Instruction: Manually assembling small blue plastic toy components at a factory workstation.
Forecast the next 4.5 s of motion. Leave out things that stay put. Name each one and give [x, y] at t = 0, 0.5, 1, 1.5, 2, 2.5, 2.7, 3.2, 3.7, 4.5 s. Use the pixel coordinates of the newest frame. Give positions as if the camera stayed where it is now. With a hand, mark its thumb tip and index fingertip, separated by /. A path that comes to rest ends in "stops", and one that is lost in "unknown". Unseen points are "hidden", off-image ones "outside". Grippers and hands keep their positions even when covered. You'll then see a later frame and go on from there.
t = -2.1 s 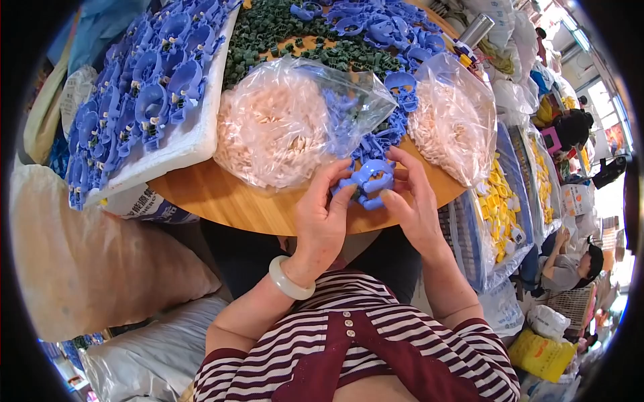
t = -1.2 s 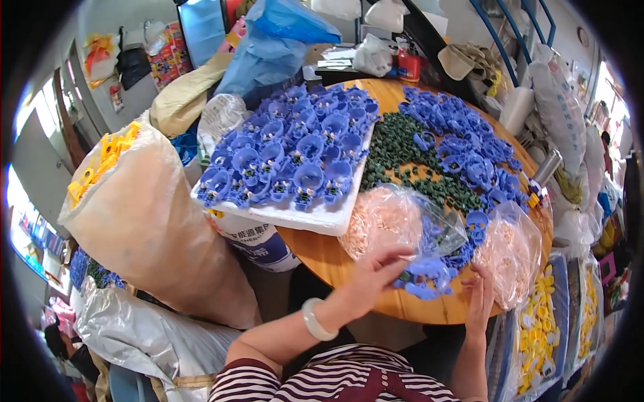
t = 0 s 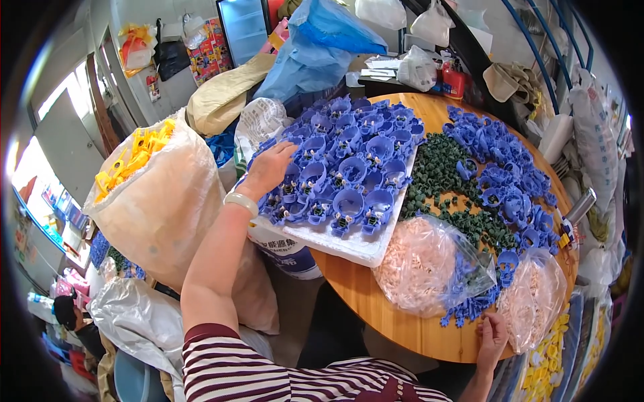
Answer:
blue toy body shell: [507, 265] [507, 265] [514, 262] [453, 304] [427, 305] [427, 300] [429, 300] [432, 302] [445, 303] [440, 302]
small dark green plastic insert: hidden hidden hidden hidden hidden hidden [479, 239] [491, 270] [469, 307] [445, 318]
left hand: [288, 158]/[296, 147] [335, 167]/[345, 155] [448, 315]/[459, 308] [443, 308]/[454, 296] [417, 307]/[424, 283] [418, 299]/[426, 284] [418, 297]/[428, 284] [422, 300]/[431, 283] [435, 303]/[443, 284] [437, 323]/[441, 288]
right hand: [488, 321]/[486, 316] [503, 301]/[501, 294] [505, 291]/[510, 281] [446, 342]/[451, 330] [422, 341]/[426, 328] [483, 231]/[483, 224] [478, 235]/[479, 228] [495, 274]/[491, 261] [469, 315]/[473, 306] [444, 330]/[449, 323]

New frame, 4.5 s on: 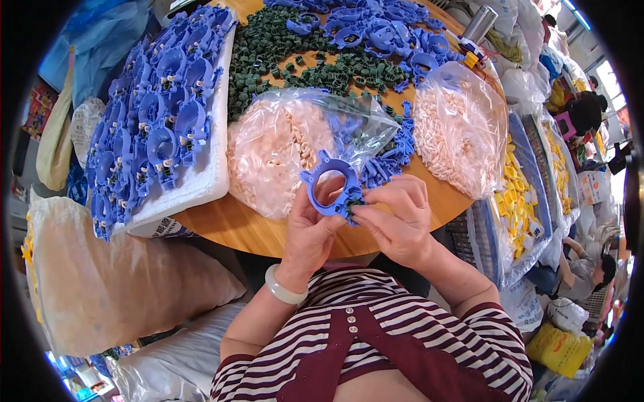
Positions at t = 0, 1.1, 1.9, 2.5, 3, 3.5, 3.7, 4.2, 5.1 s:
blue toy body shell: [334, 189] [324, 230] [321, 192] [330, 195] [318, 204] [318, 208] [319, 212] [324, 218] [320, 209]
small dark green plastic insert: [352, 206] [332, 251] [331, 214] [340, 218] [336, 215] hidden hidden hidden [336, 220]
small pale pink plastic peg: hidden hidden [360, 165] [348, 208] [331, 227] [329, 228] [331, 230] [334, 234] [332, 229]
left hand: [345, 219]/[327, 170] [319, 254]/[324, 207] [316, 213]/[314, 176] [325, 215]/[322, 173] [336, 238]/[300, 177] [342, 242]/[302, 184] [344, 245]/[303, 186] [349, 252]/[303, 188] [343, 246]/[302, 183]
right hand: [362, 219]/[361, 211] [301, 182]/[308, 167] [363, 169]/[355, 159] [361, 206]/[356, 198] [349, 228]/[344, 221] [345, 234]/[341, 228] [346, 236]/[339, 228] [349, 236]/[353, 229] [349, 232]/[347, 224]

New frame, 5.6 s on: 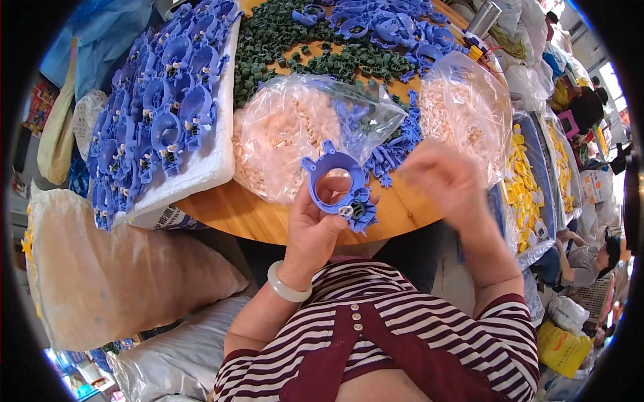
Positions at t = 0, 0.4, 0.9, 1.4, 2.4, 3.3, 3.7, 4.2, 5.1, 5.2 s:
blue toy body shell: [341, 189] [358, 186] [353, 185] [352, 188] [355, 187] [361, 198] stops
small dark green plastic insert: [358, 211] [366, 212] [360, 211] [358, 213] [363, 212] [372, 216] stops
small pale pink plastic peg: [345, 211] [354, 205] [351, 205] [347, 206] [352, 207] [363, 219] stops
small pale pink plastic peg: hidden hidden hidden [431, 161] [402, 195] [376, 204] stops
left hand: [348, 219]/[334, 168] [352, 205]/[354, 170] [349, 202]/[353, 171] [346, 203]/[350, 174] [348, 208]/[351, 170] [363, 233]/[348, 171] stops
right hand: [413, 173]/[412, 168] [461, 119]/[458, 112] [490, 113]/[487, 103] [438, 161]/[433, 152] [408, 196]/[410, 188] [384, 218]/[383, 202] [382, 218]/[380, 200] [386, 215]/[384, 202] [387, 219]/[384, 208] [387, 220]/[384, 209]

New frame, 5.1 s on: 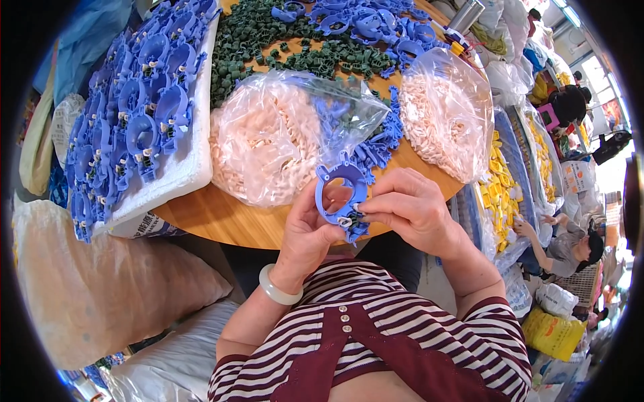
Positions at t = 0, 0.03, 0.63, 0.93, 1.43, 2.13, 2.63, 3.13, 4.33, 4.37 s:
blue toy body shell: [342, 198] [342, 198] [344, 200] [343, 199] [359, 199] [380, 194] [382, 197] [371, 196] stops
small dark green plastic insert: [354, 217] [354, 217] [355, 218] [355, 217] [353, 223] [362, 215] [368, 209] [354, 209] stops
small pale pink plastic peg: [358, 207] [358, 207] [363, 208] [359, 207] [366, 217] hidden hidden hidden hidden hidden
left hand: [345, 232]/[329, 172] [345, 232]/[329, 172] [348, 239]/[330, 173] [348, 235]/[329, 172] [334, 206]/[353, 178] [369, 238]/[388, 220] [359, 201]/[363, 179] [350, 203]/[347, 177] [343, 200]/[341, 177] [344, 200]/[342, 177]
right hand: [371, 217]/[368, 206] [371, 218]/[368, 207] [367, 219]/[363, 206] [367, 214]/[366, 205] [373, 175]/[363, 145] [388, 175]/[377, 170] [399, 192]/[401, 189] [404, 164]/[400, 165] [427, 169]/[424, 153] [428, 170]/[425, 154]

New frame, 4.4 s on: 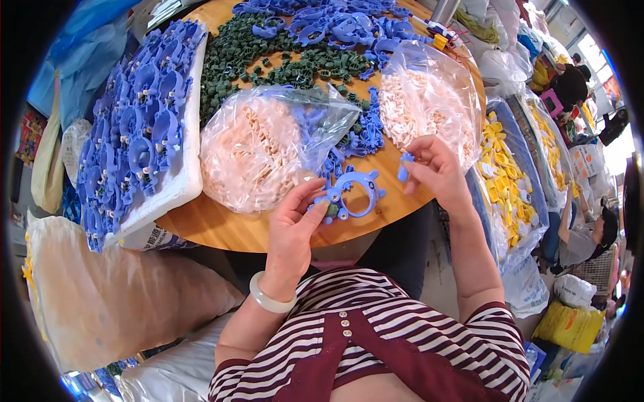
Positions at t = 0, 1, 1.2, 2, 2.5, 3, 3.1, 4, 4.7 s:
blue toy body shell: [349, 197] [346, 195] [347, 195] [349, 194] [351, 197] [348, 194] [347, 194] [343, 188] [341, 184]
small blue toy arm: [404, 167] [345, 178] [345, 178] [341, 176] [343, 176] [340, 176] [339, 176] hidden hidden
left hand: [323, 202]/[321, 181] [334, 209]/[329, 184] [335, 211]/[330, 185] [336, 214]/[332, 188] [334, 214]/[328, 187] [328, 208]/[324, 184] [327, 207]/[323, 183] [320, 202]/[319, 180] [323, 207]/[315, 181]
right hand: [408, 166]/[404, 149] [364, 209]/[361, 195] [365, 208]/[363, 191] [358, 209]/[354, 175] [375, 170]/[371, 154] [383, 167]/[377, 153] [387, 168]/[380, 151] [378, 218]/[373, 205] [366, 213]/[364, 201]

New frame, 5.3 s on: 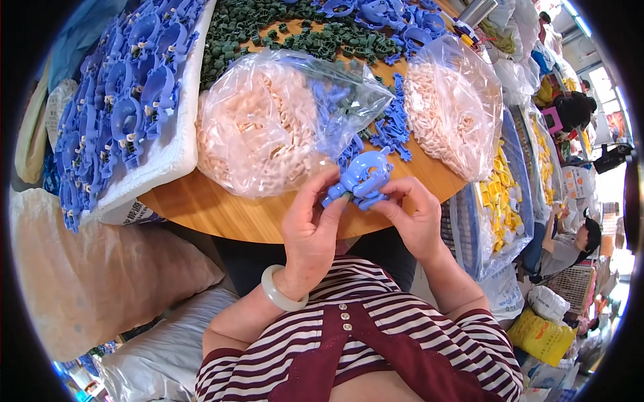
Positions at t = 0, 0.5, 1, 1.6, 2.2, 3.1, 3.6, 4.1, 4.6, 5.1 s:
blue toy body shell: [363, 178] [366, 183] [367, 178] [366, 194] [79, 135] [110, 154] stops
small blue toy arm: [372, 201] [376, 206] [372, 201] [378, 214] hidden hidden hidden hidden hidden hidden
blue toy body shell: hidden hidden hidden hidden hidden hidden hidden [382, 11] [377, 14] [358, 109]
left hand: [344, 202]/[336, 170] [345, 206]/[340, 179] [344, 200]/[341, 174] [342, 208]/[336, 177] [74, 170]/[62, 151] [140, 190]/[112, 165] [188, 235]/[183, 218] [344, 226]/[357, 215] [340, 216]/[350, 205] [339, 149]/[333, 105]
right hand: [377, 205]/[384, 191] [368, 212]/[404, 153] [365, 209]/[397, 151] [386, 214]/[412, 155] [387, 178]/[387, 156] [386, 179]/[382, 172] [398, 126]/[391, 116] [395, 27]/[399, 8] [398, 29]/[400, 22] [416, 124]/[399, 127]

